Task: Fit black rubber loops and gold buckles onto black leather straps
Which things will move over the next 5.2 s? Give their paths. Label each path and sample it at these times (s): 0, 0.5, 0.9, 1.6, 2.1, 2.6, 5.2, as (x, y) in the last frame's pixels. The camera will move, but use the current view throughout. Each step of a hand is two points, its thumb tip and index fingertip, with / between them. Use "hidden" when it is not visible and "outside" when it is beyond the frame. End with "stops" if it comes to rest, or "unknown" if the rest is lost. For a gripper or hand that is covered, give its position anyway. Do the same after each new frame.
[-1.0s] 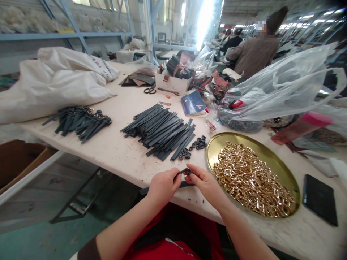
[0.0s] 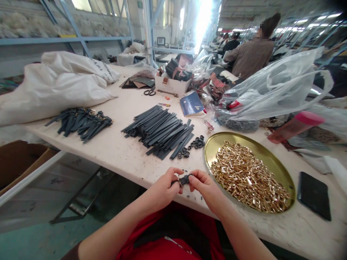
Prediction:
black leather strap: (182, 181) (182, 178) (185, 178) (189, 198) (189, 201) (187, 197) hidden
gold buckle: (178, 182) (183, 174) (200, 174) (202, 194) (201, 202) (200, 195) hidden
black rubber loop: (185, 179) (187, 178) (189, 177) hidden hidden (188, 197) hidden
left hand: (180, 185)/(185, 177) (184, 177)/(179, 175) (188, 184)/(188, 180) (191, 208)/(192, 197) (188, 207)/(196, 194) (187, 197)/(191, 197) (143, 116)/(141, 115)
right hand: (188, 176)/(189, 181) (188, 174)/(184, 177) (192, 171)/(196, 174) (193, 196)/(193, 201) (191, 199)/(191, 202) (192, 194)/(191, 196) unknown

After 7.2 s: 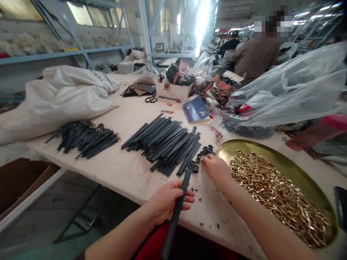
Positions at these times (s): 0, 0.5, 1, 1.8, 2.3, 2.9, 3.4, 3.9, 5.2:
black leather strap: (177, 212) (182, 216) (201, 207) (203, 202) (202, 193) (197, 195) (200, 207) (198, 210) (197, 207)
gold buckle: hidden hidden hidden hidden (235, 171) (211, 209) (210, 204) (197, 205) (190, 205)
black rubber loop: (202, 158) (206, 180) (212, 200) hidden hidden hidden hidden hidden hidden
left hand: (188, 193)/(191, 188) (195, 198)/(198, 196) (200, 211)/(204, 218) (204, 206)/(206, 207) (203, 198)/(204, 205) (202, 203)/(202, 206) (200, 213)/(200, 220) (199, 215)/(201, 219) (198, 212)/(194, 203)
right hand: (203, 162)/(203, 164) (204, 181)/(208, 185) (215, 201)/(211, 196) (216, 199)/(212, 188) (234, 175)/(231, 178) (207, 222)/(198, 190) (212, 203)/(207, 196) (200, 207)/(197, 202) (202, 193)/(198, 202)

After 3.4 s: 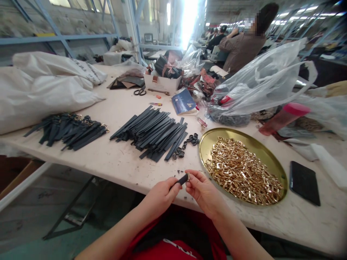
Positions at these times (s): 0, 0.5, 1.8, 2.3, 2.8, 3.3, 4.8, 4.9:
black leather strap: (181, 181) (179, 184) (179, 182) (164, 173) (162, 174) (168, 178) (179, 192) (180, 197)
gold buckle: (189, 178) (179, 180) (173, 181) hidden hidden hidden (193, 185) (194, 192)
black rubber loop: hidden hidden (173, 156) (173, 156) (171, 160) (175, 174) (183, 191) (184, 196)
left hand: (180, 185)/(181, 192) (180, 187)/(182, 191) (180, 186)/(177, 181) (167, 170)/(166, 177) (164, 172)/(165, 178) (169, 178)/(169, 187) (182, 198)/(181, 193) (183, 201)/(181, 196)
right hand: (190, 176)/(187, 173) (181, 181)/(180, 178) (183, 170)/(180, 178) (185, 158)/(184, 159) (174, 160)/(173, 161) (177, 173)/(178, 176) (186, 185)/(189, 185) (187, 192)/(187, 191)

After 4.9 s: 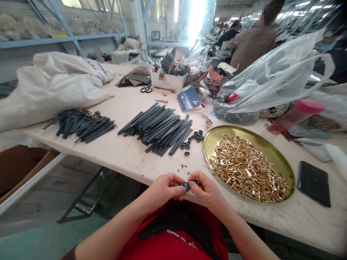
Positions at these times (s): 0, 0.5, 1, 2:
black leather strap: (183, 186) (186, 191) (188, 189) (175, 170)
gold buckle: (197, 183) (199, 187) (197, 179) (194, 166)
black rubber loop: (187, 186) (190, 190) (190, 189) (189, 167)
left hand: (186, 191)/(185, 187) (187, 194)/(186, 191) (190, 190)/(190, 186) (164, 143)/(162, 145)
right hand: (190, 183)/(190, 182) (191, 184)/(190, 189) (192, 185)/(189, 188) (196, 160)/(196, 152)

